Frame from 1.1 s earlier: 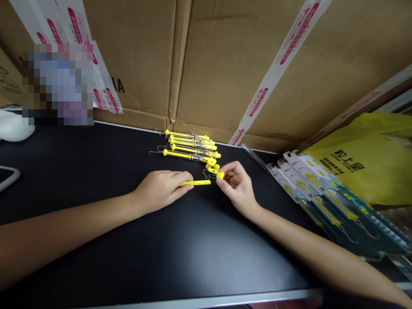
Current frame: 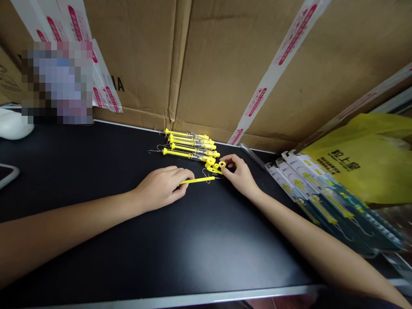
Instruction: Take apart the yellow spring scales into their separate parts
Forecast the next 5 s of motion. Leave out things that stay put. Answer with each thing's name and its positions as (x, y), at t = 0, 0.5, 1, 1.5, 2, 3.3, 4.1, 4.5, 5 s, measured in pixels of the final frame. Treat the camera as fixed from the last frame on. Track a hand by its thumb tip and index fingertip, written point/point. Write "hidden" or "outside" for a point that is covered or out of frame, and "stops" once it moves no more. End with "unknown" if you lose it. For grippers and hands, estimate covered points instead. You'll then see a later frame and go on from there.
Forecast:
yellow inner rod with spring: (196, 180) (200, 192) (234, 151) (230, 160) stops
yellow spring scale: (190, 155) (190, 155) (190, 155) (190, 155) (190, 155) (196, 163) (184, 180) (187, 185) (188, 184)
small yellow adjusting nut: (212, 160) (212, 160) (212, 160) (212, 160) hidden (225, 172) (210, 189) (209, 193) (209, 193)
left hand: (185, 184)/(190, 182) (190, 190)/(195, 189) (185, 183)/(198, 160) (184, 181)/(188, 180) (172, 160)/(177, 148) (174, 161)/(179, 153) (180, 186)/(200, 184) (177, 183)/(206, 189) (178, 183)/(205, 189)
right hand: (223, 169)/(221, 163) (203, 200)/(201, 192) (238, 155)/(234, 160) (228, 160)/(232, 157) (213, 178)/(208, 168) (223, 174)/(221, 176) (207, 193)/(210, 195) (206, 197)/(211, 199) (203, 201)/(209, 195)

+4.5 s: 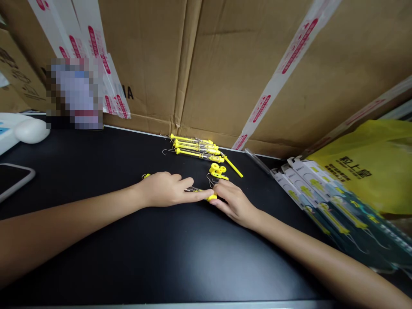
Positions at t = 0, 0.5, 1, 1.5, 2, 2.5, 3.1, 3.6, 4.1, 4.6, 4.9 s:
left hand: (182, 187)/(211, 194) (183, 187)/(210, 193) (180, 186)/(207, 192) (181, 187)/(208, 192) (182, 189)/(207, 192) (185, 192)/(208, 192) (188, 195)/(207, 190) (191, 196)/(204, 187) (191, 197)/(201, 187) (190, 196)/(200, 187) (190, 195)/(198, 186)
right hand: (211, 201)/(216, 204) (208, 205)/(214, 200) (210, 200)/(213, 199) (209, 200)/(211, 199) (210, 202)/(210, 195) (209, 202)/(211, 197) (210, 200)/(213, 200) (209, 201)/(211, 198) stops

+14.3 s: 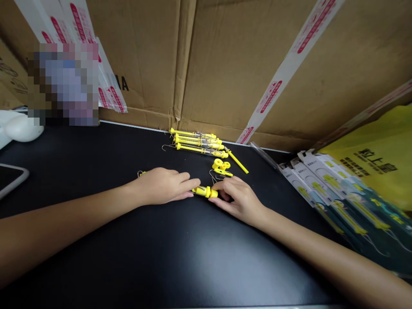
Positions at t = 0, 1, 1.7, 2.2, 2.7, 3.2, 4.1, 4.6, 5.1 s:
yellow spring scale: (195, 190) (195, 190) (195, 191) (195, 190) (194, 190) (195, 188) (191, 182) stops
small yellow adjusting nut: (214, 194) (215, 194) (215, 195) (215, 194) (218, 192) (220, 189) (219, 186) (219, 184) hidden
left hand: (192, 194)/(195, 184) (192, 194)/(194, 184) (192, 193)/(195, 184) (192, 194)/(195, 184) (192, 193)/(194, 185) (192, 193)/(195, 184) (185, 182)/(189, 171) (184, 183)/(181, 180) (179, 184)/(189, 176)
right hand: (211, 199)/(213, 194) (210, 201)/(212, 192) (211, 201)/(213, 194) (211, 199)/(212, 194) (212, 199)/(212, 194) (215, 190)/(214, 188) (216, 190)/(216, 193) (219, 187)/(220, 183) (212, 189)/(211, 189)

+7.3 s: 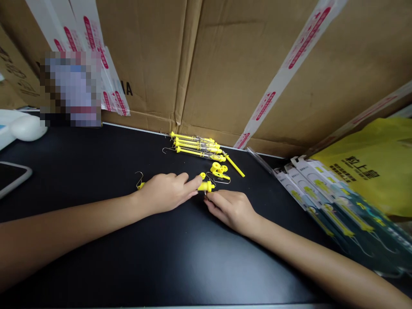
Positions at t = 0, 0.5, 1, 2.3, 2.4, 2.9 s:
yellow spring scale: (196, 186) (196, 188) (196, 195) (198, 204) (198, 203) (198, 209)
left hand: (193, 191)/(198, 179) (193, 193)/(196, 181) (194, 197)/(197, 191) (204, 212)/(193, 200) (204, 210)/(192, 199) (205, 221)/(189, 204)
right hand: (208, 201)/(209, 204) (209, 203)/(210, 206) (216, 198)/(217, 199) (212, 202)/(204, 201) (212, 201)/(205, 200) (210, 206)/(219, 211)

